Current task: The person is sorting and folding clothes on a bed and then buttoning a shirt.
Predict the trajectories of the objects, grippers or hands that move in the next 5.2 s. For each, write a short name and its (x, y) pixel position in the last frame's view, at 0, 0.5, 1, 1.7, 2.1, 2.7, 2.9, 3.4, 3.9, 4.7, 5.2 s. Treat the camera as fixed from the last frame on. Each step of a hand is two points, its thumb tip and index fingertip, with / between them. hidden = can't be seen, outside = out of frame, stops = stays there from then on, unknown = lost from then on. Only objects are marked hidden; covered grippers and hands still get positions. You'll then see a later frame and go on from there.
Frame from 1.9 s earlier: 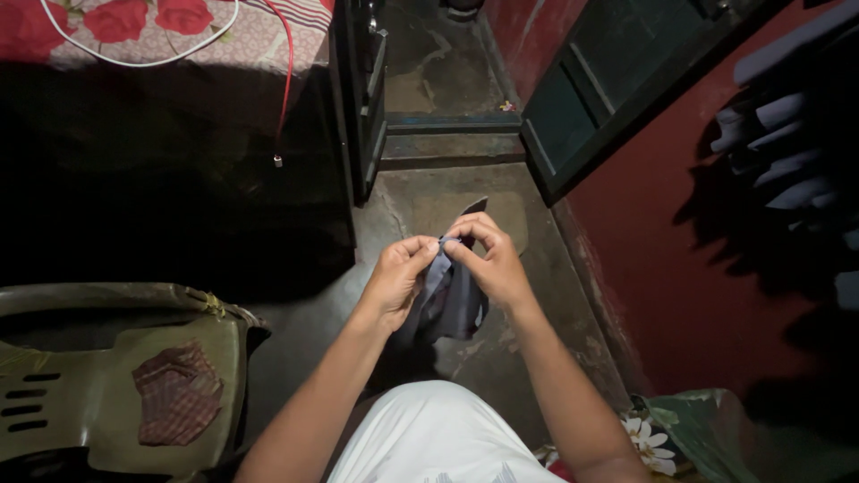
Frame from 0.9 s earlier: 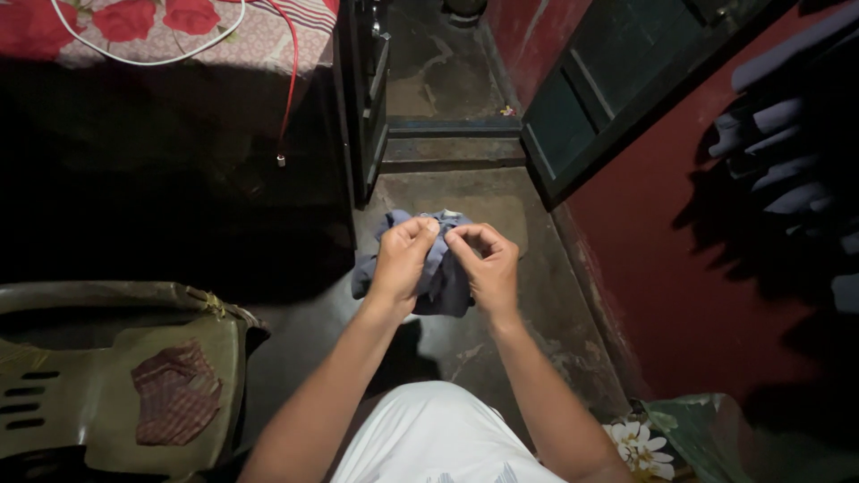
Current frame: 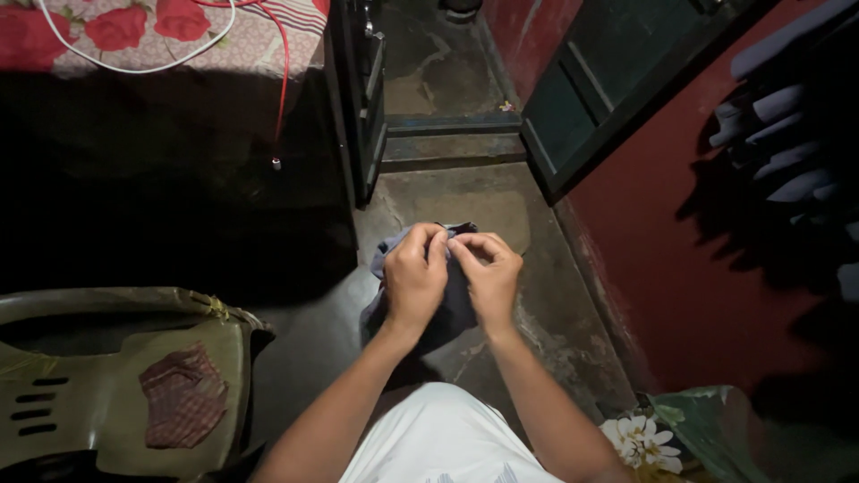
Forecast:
blue-grey button-up shirt: (446, 295) (449, 275) (449, 294) (438, 280) (447, 284) (541, 423) outside outside outside outside outside
left hand: (440, 231)/(438, 233) (441, 230)/(441, 228) (447, 224)/(453, 230) (443, 249)/(448, 247) (437, 284)/(430, 256) (525, 423)/(539, 363) outside/(551, 425) outside outside outside outside/(628, 480)
right hand: (455, 242)/(458, 238) (458, 238)/(456, 239) (460, 237)/(464, 237) (468, 238)/(441, 251) (486, 257)/(461, 265) (600, 433)/(589, 456) outside outside outside outside outside

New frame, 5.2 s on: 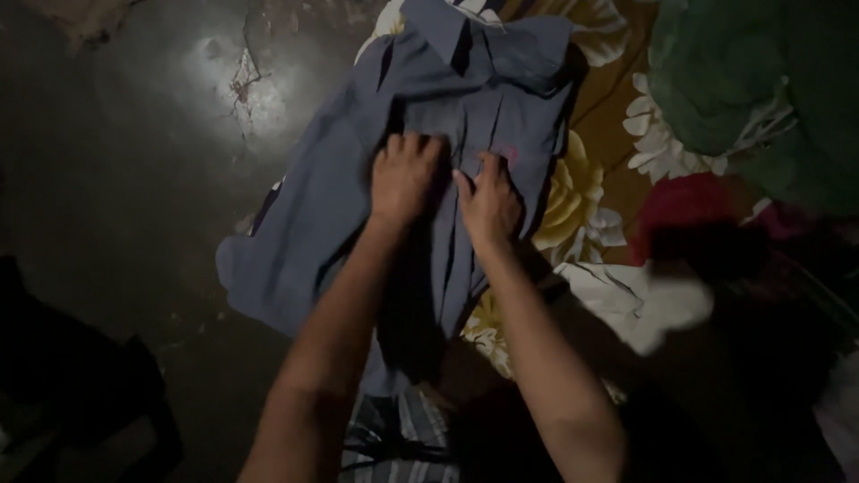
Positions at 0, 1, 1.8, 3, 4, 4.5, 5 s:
left hand: (426, 159)/(436, 133) (463, 167)/(463, 141) (464, 156)/(461, 154) (466, 156)/(470, 166) (460, 165)/(455, 167) (457, 161)/(453, 163) (387, 262)/(391, 254)
right hand: (462, 175)/(482, 153) (476, 150)/(478, 153) (481, 158)/(477, 156) (471, 167)/(469, 167) (468, 168)/(471, 173) (472, 174)/(472, 178) (500, 265)/(493, 257)

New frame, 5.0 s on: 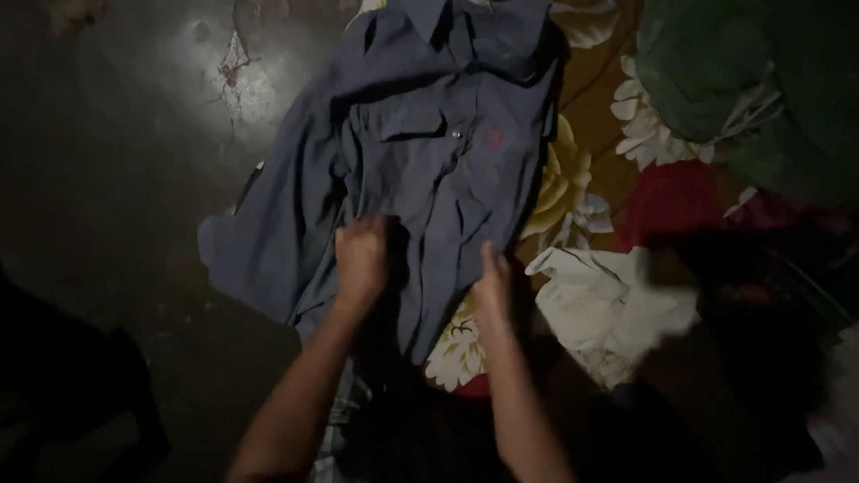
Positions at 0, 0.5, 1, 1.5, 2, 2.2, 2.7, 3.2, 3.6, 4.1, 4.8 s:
blue-grey button-up shirt: (409, 161) (416, 172) (419, 184) (415, 207) (409, 193) (413, 193) (408, 194) (404, 199) (404, 196) stops
left hand: (377, 239)/(381, 231) (411, 246)/(389, 239) (331, 280)/(329, 246) (371, 311)/(348, 317) (395, 229)/(401, 210) (396, 241)/(402, 223) (432, 255)/(430, 246) (426, 253)/(426, 243) (427, 246)/(427, 241) (430, 244)/(425, 240) (425, 240)/(416, 229)
right hand: (491, 244)/(483, 237) (555, 231)/(576, 222) (451, 281)/(447, 278) (491, 261)/(499, 257) (449, 219)/(459, 207) (470, 247)/(477, 239) (451, 243)/(452, 251) (445, 248)/(439, 248) (451, 248)/(444, 242) (432, 245)/(436, 242) (438, 245)/(439, 255)

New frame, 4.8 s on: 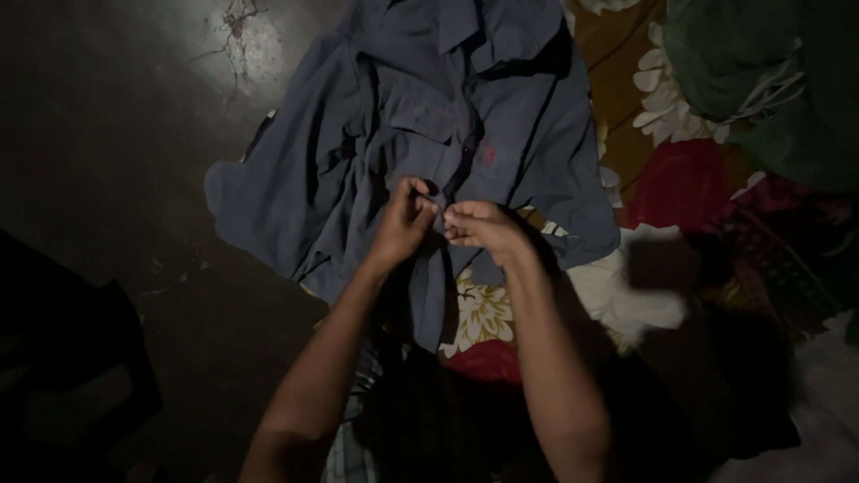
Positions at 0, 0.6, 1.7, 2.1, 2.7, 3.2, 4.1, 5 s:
blue-grey button-up shirt: (419, 154) (419, 160) (412, 184) stops
left hand: (434, 206)/(426, 194) (390, 268)/(400, 241) (414, 276)/(416, 275) (412, 277)/(415, 278) (413, 269)/(416, 270) (411, 270)/(410, 265) (406, 265)/(407, 266) (382, 306)/(389, 282)
right hand: (447, 212)/(447, 222) (418, 246)/(433, 240) (437, 277)/(431, 276) (427, 279)/(423, 281) (419, 278)/(420, 276) (419, 276)/(421, 274) (419, 277)/(417, 276) (429, 288)/(435, 280)

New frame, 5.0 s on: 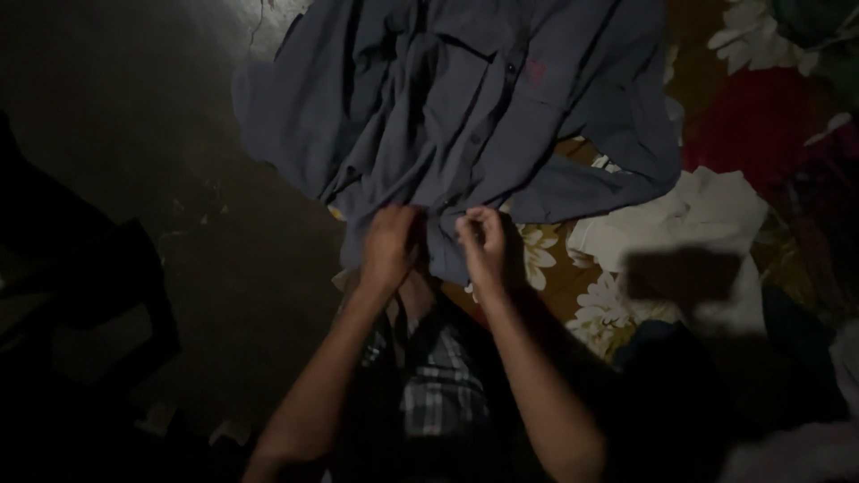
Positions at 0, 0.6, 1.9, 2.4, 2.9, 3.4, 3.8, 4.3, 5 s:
blue-grey button-up shirt: (454, 101) (453, 114) (438, 164) (436, 166) (439, 155) (439, 152) (436, 155) (435, 155) (440, 144)
left hand: (408, 236)/(417, 210) (399, 254)/(398, 246) (446, 269)/(443, 261) (442, 281)/(446, 275) (435, 265)/(440, 265) (436, 264)/(441, 265) (443, 269)/(443, 264) (435, 263)/(442, 263) (438, 262)/(436, 265)
right hand: (460, 219)/(466, 213) (487, 258)/(486, 238) (450, 279)/(454, 276) (452, 281)/(454, 274) (448, 281)/(440, 277) (443, 274)/(447, 270) (446, 269)/(451, 268) (447, 270)/(445, 273) (440, 272)/(440, 274)

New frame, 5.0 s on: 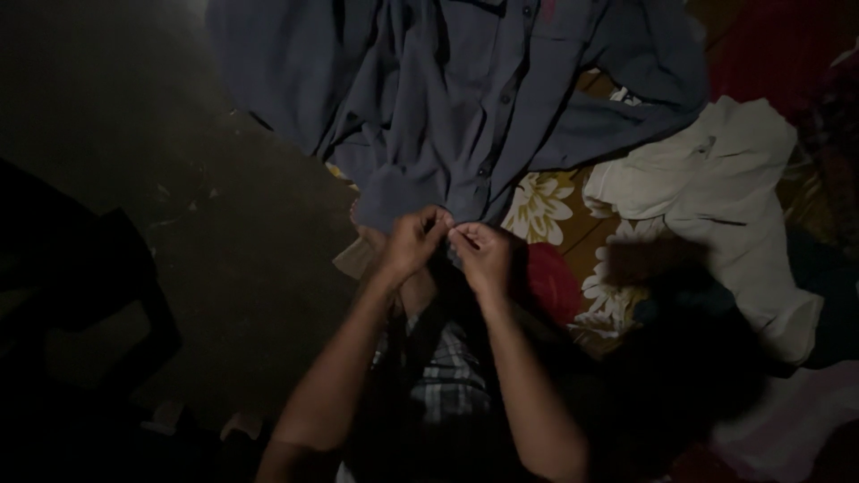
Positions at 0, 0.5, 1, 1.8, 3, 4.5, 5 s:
blue-grey button-up shirt: (443, 87) (445, 85) (463, 62) (475, 9) outside outside outside
left hand: (450, 218)/(447, 223) (446, 214)/(450, 209) (394, 159)/(355, 137) (380, 99)/(357, 59) outside outside outside
right hand: (452, 231)/(452, 233) (457, 223)/(459, 234) (573, 152)/(595, 148) (557, 215)/(558, 210) outside outside outside

